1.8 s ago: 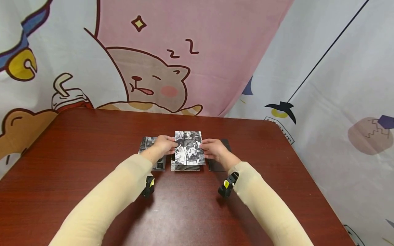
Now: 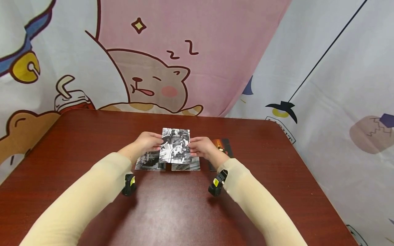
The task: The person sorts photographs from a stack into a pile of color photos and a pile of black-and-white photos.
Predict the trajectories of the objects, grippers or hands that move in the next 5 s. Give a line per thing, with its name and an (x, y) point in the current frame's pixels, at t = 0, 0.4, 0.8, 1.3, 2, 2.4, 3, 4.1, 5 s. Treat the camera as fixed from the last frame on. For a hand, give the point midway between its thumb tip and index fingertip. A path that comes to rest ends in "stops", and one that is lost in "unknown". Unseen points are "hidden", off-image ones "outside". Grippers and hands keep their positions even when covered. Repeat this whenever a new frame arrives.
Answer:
black-and-white photo of a busy group scene: (175, 146) (168, 145) (161, 147) (151, 150) (150, 155) stops
left hand: (167, 139) (161, 140) (154, 141) (147, 144) (141, 143) (150, 139) (167, 140) (176, 145) (174, 144)
right hand: (192, 144) (186, 143) (180, 145) (173, 148) (174, 148) (181, 146) (192, 146) (203, 148) (203, 146)

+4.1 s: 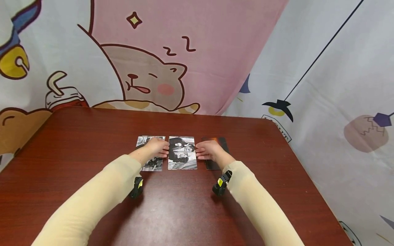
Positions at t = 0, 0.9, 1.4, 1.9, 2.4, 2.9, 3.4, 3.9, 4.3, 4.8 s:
black-and-white photo of dark-haired people in stripes: (182, 152) (182, 152) (184, 147) (183, 146) (180, 146) (175, 144) (168, 144) (160, 146) (156, 148) (150, 151)
left hand: (172, 144) (171, 143) (175, 143) (176, 142) (171, 141) (166, 139) (162, 139) (153, 141) (148, 143) (143, 145)
right hand: (200, 147) (200, 145) (200, 145) (198, 145) (195, 145) (191, 143) (185, 145) (178, 147) (174, 149) (169, 150)

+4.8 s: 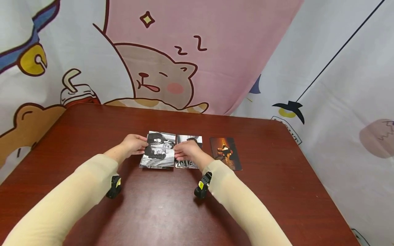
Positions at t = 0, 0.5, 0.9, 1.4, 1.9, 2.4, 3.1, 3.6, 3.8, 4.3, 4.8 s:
black-and-white photo of a couple with a striped shirt: (188, 152) (188, 152) (188, 152) (188, 152) (188, 152) (188, 152) (199, 145) (197, 141) (194, 141) (188, 139) (179, 140)
left hand: (152, 143) (150, 141) (164, 140) (178, 142) (181, 143) (182, 143) (185, 141) (183, 138) (181, 137) (176, 135) (169, 135)
right hand: (177, 149) (181, 146) (190, 145) (201, 145) (207, 145) (208, 144) (209, 142) (207, 140) (205, 140) (201, 139) (194, 139)

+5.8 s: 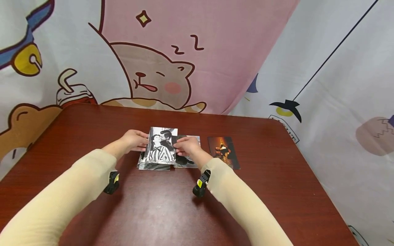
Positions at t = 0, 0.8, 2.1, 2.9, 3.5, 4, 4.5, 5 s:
black-and-white photo of a couple with a striped shirt: (161, 146) (155, 150) (161, 155) stops
black-and-white photo of two faces: (188, 152) (188, 152) (188, 152) (188, 152) (193, 146) (191, 143) (188, 142) (179, 142)
left hand: (153, 140) (147, 143) (175, 142) (181, 144) (183, 141) (180, 137) (177, 136) (171, 135)
right hand: (179, 144) (175, 147) (200, 144) (205, 142) (203, 142) (204, 141) (201, 141) (195, 140)

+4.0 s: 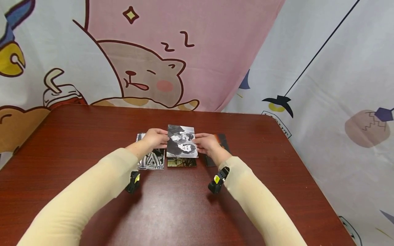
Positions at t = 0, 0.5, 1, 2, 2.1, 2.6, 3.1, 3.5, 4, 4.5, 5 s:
black-and-white photo of two faces: (182, 141) (179, 140) (172, 141) (158, 143) (157, 143) (151, 146) (149, 151) stops
left hand: (172, 136) (170, 135) (163, 134) (148, 137) (147, 138) (142, 140) (138, 140) (150, 137) (168, 138) (170, 140) (172, 141)
right hand: (197, 139) (194, 139) (188, 139) (174, 141) (173, 141) (169, 144) (172, 142) (181, 140) (192, 140) (198, 141) (198, 141)

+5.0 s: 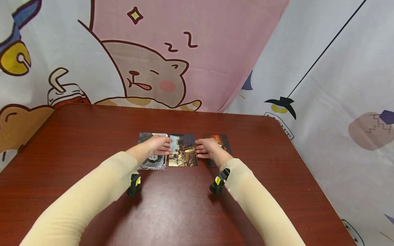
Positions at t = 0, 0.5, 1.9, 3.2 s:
color photo of an outdoor scene: (183, 150) (184, 149) (192, 140) (213, 137)
left hand: (175, 141) (179, 143) (186, 134) (208, 134)
right hand: (200, 142) (200, 142) (209, 136) (232, 132)

